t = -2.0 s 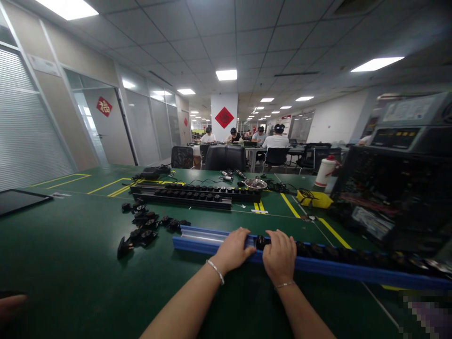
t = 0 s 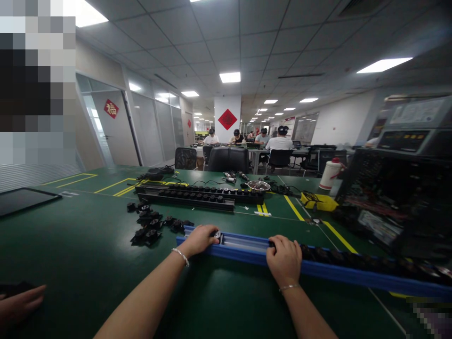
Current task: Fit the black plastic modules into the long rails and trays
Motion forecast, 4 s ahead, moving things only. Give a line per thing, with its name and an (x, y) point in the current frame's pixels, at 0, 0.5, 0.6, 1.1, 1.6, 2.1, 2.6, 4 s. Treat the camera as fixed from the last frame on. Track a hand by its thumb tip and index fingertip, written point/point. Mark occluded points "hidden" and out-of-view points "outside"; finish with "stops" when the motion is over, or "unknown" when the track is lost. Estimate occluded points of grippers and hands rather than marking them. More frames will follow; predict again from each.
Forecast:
black plastic module: (218, 237) (201, 234) (198, 233) (188, 231) (183, 231) (177, 229) (164, 235) (147, 240)
left hand: (217, 241)/(220, 232) (199, 238)/(204, 229) (196, 238)/(201, 228) (186, 235)/(192, 227) (182, 235)/(188, 228) (176, 235)/(183, 227) (161, 239)/(166, 230) (234, 249)/(234, 236)

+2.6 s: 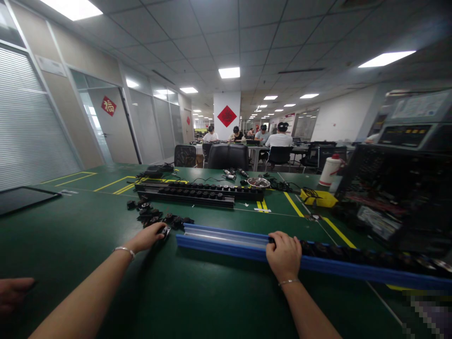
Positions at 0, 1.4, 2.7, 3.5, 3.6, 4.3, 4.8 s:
black plastic module: (165, 232) (148, 236) stops
black plastic module: hidden (273, 240) (261, 241) (254, 240) (254, 240) (249, 237) (245, 237)
left hand: (162, 235)/(167, 227) (235, 245)/(234, 232) (238, 243)/(236, 232) (240, 243)/(236, 231) (242, 243)/(238, 231) (254, 241)/(247, 235) (251, 240)/(246, 235)
right hand: (274, 243)/(270, 236) (274, 242)/(271, 233) (261, 241)/(260, 234) (257, 241)/(255, 234) (257, 242)/(254, 234) (262, 244)/(255, 235) (264, 244)/(257, 236)

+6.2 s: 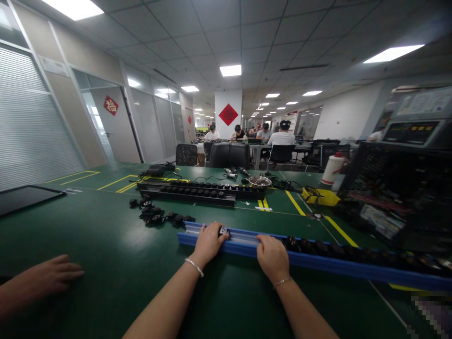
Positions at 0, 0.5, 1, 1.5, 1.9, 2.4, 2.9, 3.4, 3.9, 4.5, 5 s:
black plastic module: (223, 232) (209, 230) (202, 228) (196, 226) (191, 227) (186, 226) (179, 225) (170, 227) (166, 232) (165, 237) (165, 237)
left hand: (226, 234)/(224, 228) (212, 232)/(210, 225) (206, 230)/(204, 223) (199, 229)/(198, 222) (194, 228)/(193, 221) (189, 227)/(189, 220) (184, 226)/(183, 220) (173, 226)/(172, 224) (170, 232)/(168, 230) (202, 231)/(202, 221) (230, 240)/(227, 229)
right hand: (262, 242)/(256, 239) (259, 243)/(255, 244) (251, 246)/(253, 247) (251, 246)/(253, 248) (251, 246)/(253, 247) (251, 247)/(253, 248) (251, 247)/(253, 248) (251, 247)/(253, 248) (251, 246)/(253, 248) (261, 239)/(260, 236) (282, 237)/(283, 236)

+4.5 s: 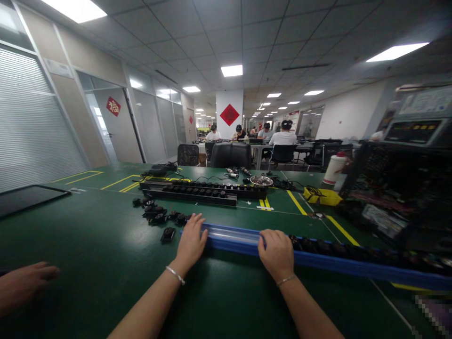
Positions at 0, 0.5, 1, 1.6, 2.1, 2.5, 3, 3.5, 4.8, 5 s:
black plastic module: hidden hidden hidden (274, 235) (270, 236) (262, 237) (254, 236) (249, 235) (218, 231) (213, 230)
left hand: (204, 230)/(204, 220) (231, 238)/(229, 227) (231, 240)/(229, 229) (231, 240)/(229, 228) (232, 240)/(229, 229) (234, 242)/(230, 230) (251, 242)/(246, 228) (252, 239)/(249, 232) (218, 233)/(219, 226) (212, 233)/(214, 225)
right hand: (262, 237)/(261, 234) (283, 235)/(284, 234) (287, 237)/(286, 237) (271, 235)/(271, 230) (266, 232)/(267, 231) (265, 231)/(262, 230) (264, 236)/(257, 227) (267, 238)/(263, 233) stops

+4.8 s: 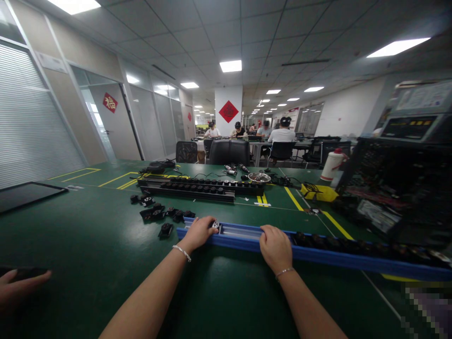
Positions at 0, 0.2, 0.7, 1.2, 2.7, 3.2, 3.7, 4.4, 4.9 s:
black plastic module: (215, 227) (210, 226) (196, 223) (189, 223) (169, 224) (164, 227) stops
black plastic module: hidden hidden hidden hidden (300, 238) (300, 238) (298, 234) (286, 232) (277, 231)
left hand: (216, 229)/(216, 222) (210, 229)/(212, 221) (197, 227)/(199, 219) (188, 226)/(192, 218) (169, 228)/(171, 221) (185, 218)/(188, 209) (230, 238)/(229, 225) stops
right hand: (265, 233)/(261, 228) (265, 233)/(261, 228) (265, 233)/(261, 228) (265, 233)/(261, 228) (265, 233)/(261, 228) (265, 232)/(262, 227) (295, 232)/(298, 231) (284, 232)/(286, 229) (273, 230)/(277, 226)

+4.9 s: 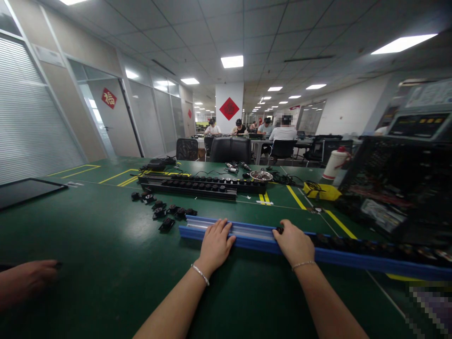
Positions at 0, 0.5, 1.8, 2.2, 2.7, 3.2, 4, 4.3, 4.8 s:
black plastic module: (280, 230) (272, 230) (249, 230) (245, 228) (240, 228) (230, 226) (211, 224) (203, 222) (191, 221)
left hand: (234, 236)/(232, 224) (235, 236)/(233, 224) (246, 234)/(241, 222) (249, 232)/(243, 224) (244, 231)/(239, 224) (233, 230)/(230, 222) (211, 226)/(210, 218) (202, 224)/(202, 217) (190, 222)/(190, 214)
right hand: (277, 229)/(280, 225) (266, 228)/(272, 225) (260, 227)/(255, 228) (259, 230)/(251, 228) (258, 232)/(256, 224) stops

